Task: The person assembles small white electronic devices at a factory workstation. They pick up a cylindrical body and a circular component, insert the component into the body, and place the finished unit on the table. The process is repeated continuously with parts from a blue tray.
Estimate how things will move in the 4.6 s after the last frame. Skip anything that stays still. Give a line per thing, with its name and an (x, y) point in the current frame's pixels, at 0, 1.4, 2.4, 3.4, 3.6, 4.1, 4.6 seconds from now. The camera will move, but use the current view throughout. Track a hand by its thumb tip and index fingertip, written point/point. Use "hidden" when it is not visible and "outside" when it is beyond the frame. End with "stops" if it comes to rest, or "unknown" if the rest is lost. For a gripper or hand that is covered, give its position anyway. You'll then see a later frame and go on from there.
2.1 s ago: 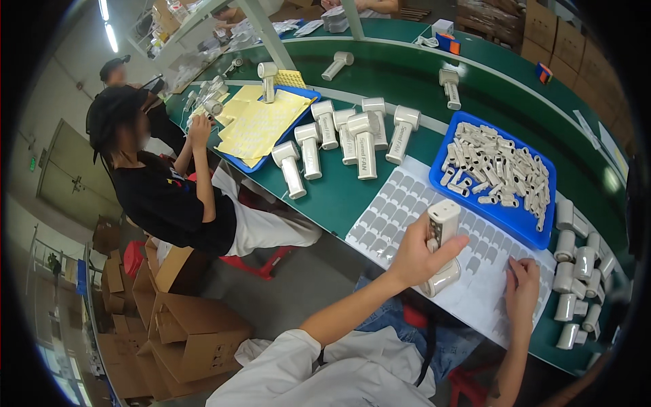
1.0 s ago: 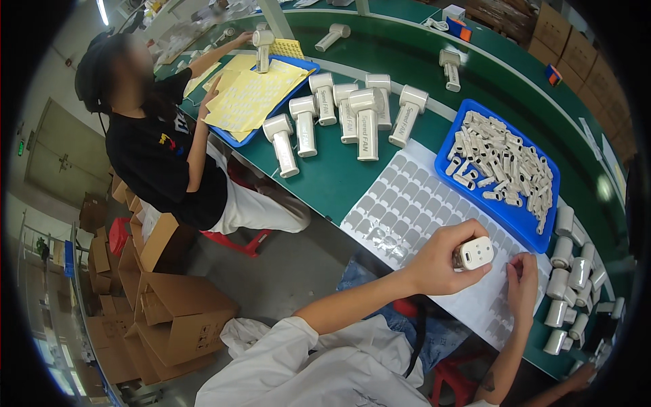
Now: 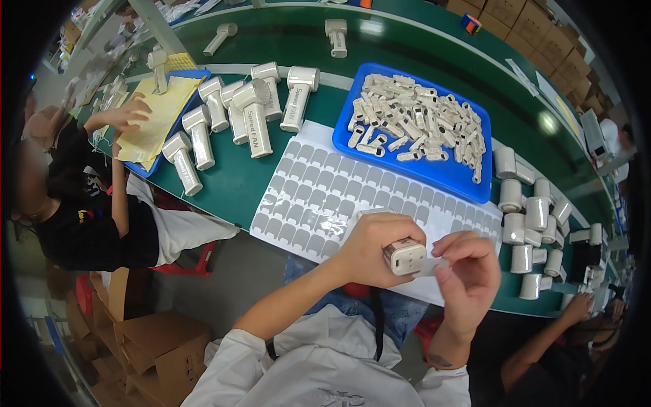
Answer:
white handheld fan: (404, 254) (405, 256) (403, 254) (407, 52) (400, 49) stops
white handheld fan: (511, 165) (511, 165) (511, 165) (511, 165) (511, 165) (513, 160) (404, 183)
small gray sticker: (431, 267) (419, 264) (416, 259) hidden hidden hidden hidden
left hand: (413, 271)/(416, 249) (420, 271)/(419, 246) (417, 267)/(419, 245) (412, 70)/(414, 51) (457, 84)/(440, 63) (510, 162)/(507, 143) (386, 199)/(392, 165)
right hand: (432, 271)/(452, 250) (417, 274)/(433, 247) (423, 263)/(426, 240) (477, 297)/(482, 285) (477, 293)/(482, 280) (476, 279)/(476, 268) (455, 151)/(454, 132)

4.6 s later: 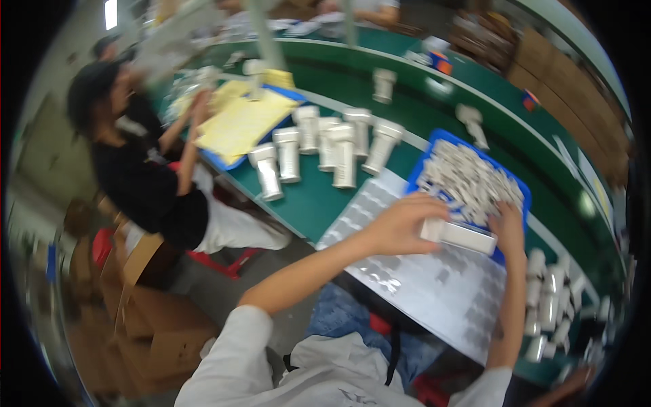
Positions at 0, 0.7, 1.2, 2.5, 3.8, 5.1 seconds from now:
white handheld fan: (455, 235) (437, 267) (446, 263) (440, 259) (429, 286) (442, 279)
small white plastic cover panel: hidden (483, 229) (462, 397) (450, 266) (421, 285) (443, 286)
left hand: (436, 247)/(447, 221) (430, 277)/(446, 250) (423, 381)/(463, 374) (434, 272)/(444, 256) (409, 297)/(420, 272) (431, 287)/(450, 267)
right hand: (496, 220)/(499, 203) (489, 243)/(492, 238) (448, 403)/(451, 379) (453, 275)/(455, 262) (422, 303)/(428, 277) (437, 291)/(452, 271)

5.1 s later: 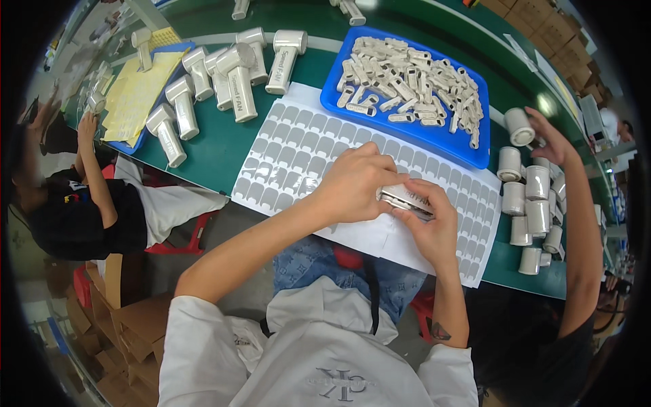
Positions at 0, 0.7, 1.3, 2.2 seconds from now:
white handheld fan: (397, 197) (402, 199) (354, 139) (313, 150)
small white plastic cover panel: (403, 203) (398, 200) (351, 149) hidden
left hand: (387, 208)/(405, 179) (385, 207)/(397, 174) (362, 161)/(346, 117) (346, 165)/(340, 136)
right hand: (397, 211)/(409, 184) (420, 206)/(426, 178) (448, 224)/(451, 210) (445, 225)/(448, 209)

